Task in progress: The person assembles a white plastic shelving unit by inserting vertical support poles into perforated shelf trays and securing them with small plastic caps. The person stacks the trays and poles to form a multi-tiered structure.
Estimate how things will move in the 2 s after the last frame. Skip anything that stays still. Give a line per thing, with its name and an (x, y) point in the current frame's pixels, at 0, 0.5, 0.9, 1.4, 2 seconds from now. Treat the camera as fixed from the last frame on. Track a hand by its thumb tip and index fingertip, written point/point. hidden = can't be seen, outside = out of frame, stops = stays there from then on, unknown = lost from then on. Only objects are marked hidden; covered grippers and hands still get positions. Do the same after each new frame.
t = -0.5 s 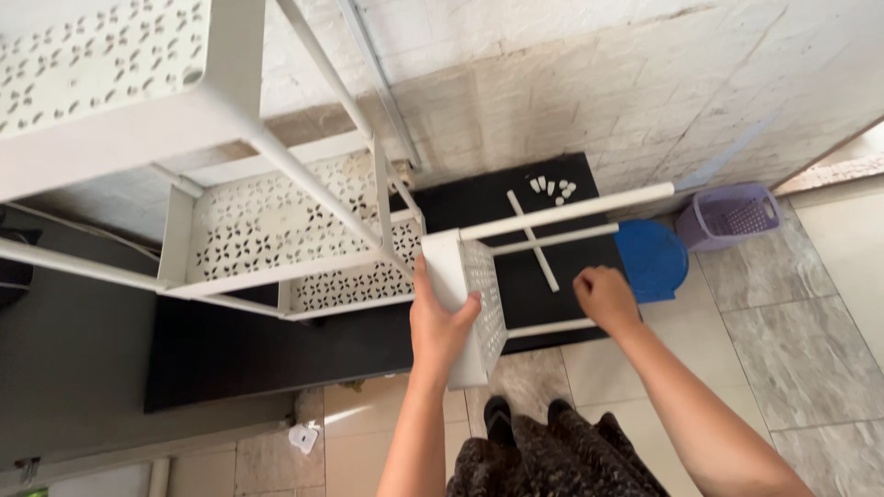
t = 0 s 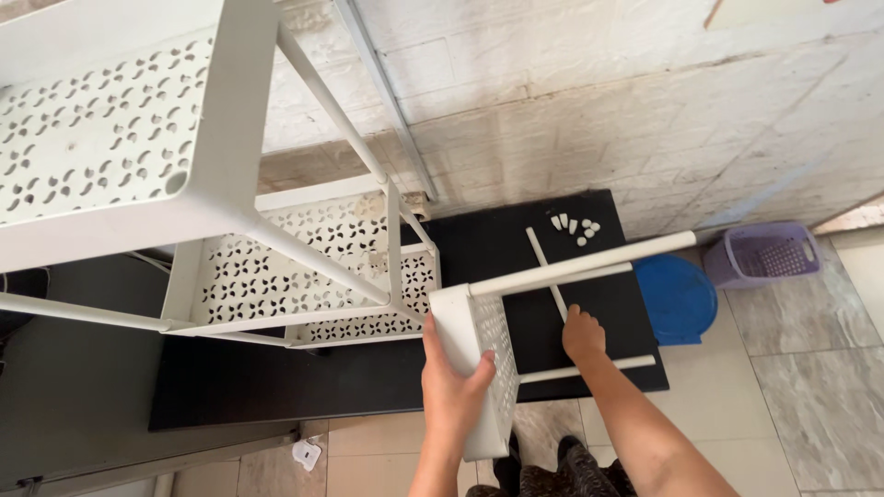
white perforated shelf tray with attached poles: (477, 366) (479, 345) (488, 313) (481, 319) (488, 315)
white plastic support pole: (548, 279) (591, 346) (642, 371) (602, 402) (628, 372)
left hand: (488, 353)/(427, 314) (491, 325)/(427, 296) (513, 333)/(477, 309) (492, 336)/(471, 310) (497, 331)/(471, 306)
right hand: (567, 321)/(573, 315) (629, 350)/(631, 340) (648, 356)/(638, 341) (525, 389)/(522, 371) (518, 389)/(531, 368)

